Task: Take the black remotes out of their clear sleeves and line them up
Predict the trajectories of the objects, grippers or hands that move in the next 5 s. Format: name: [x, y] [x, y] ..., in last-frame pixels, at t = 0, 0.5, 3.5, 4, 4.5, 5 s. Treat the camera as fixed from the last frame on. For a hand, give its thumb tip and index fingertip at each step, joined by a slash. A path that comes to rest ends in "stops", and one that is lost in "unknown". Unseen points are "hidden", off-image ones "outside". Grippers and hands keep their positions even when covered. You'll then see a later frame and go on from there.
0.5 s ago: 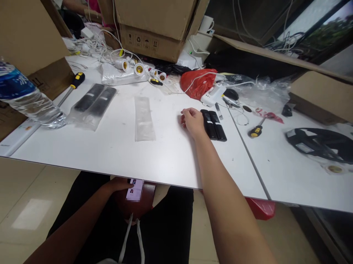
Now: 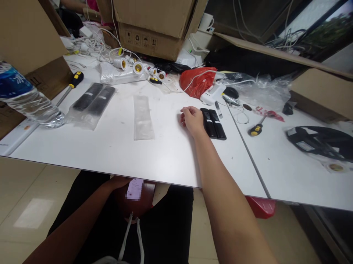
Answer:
black remote with white label: [209, 123] [209, 123] [209, 123] [209, 123] [209, 122] [201, 122]
right hand: [183, 109]/[182, 113] [183, 110]/[182, 113] [183, 110]/[182, 113] [183, 110]/[182, 113] [201, 117]/[206, 115] [196, 117]/[206, 119]

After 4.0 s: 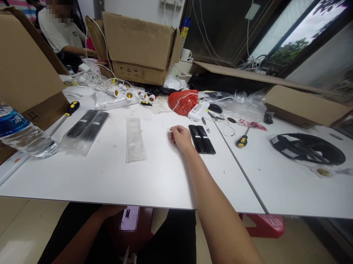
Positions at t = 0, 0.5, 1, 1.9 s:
black remote with white label: [197, 139] [197, 138] [190, 138] [153, 133]
right hand: [171, 129]/[171, 131] [190, 134]/[194, 131] [185, 134]/[195, 135] [154, 138]/[158, 129]

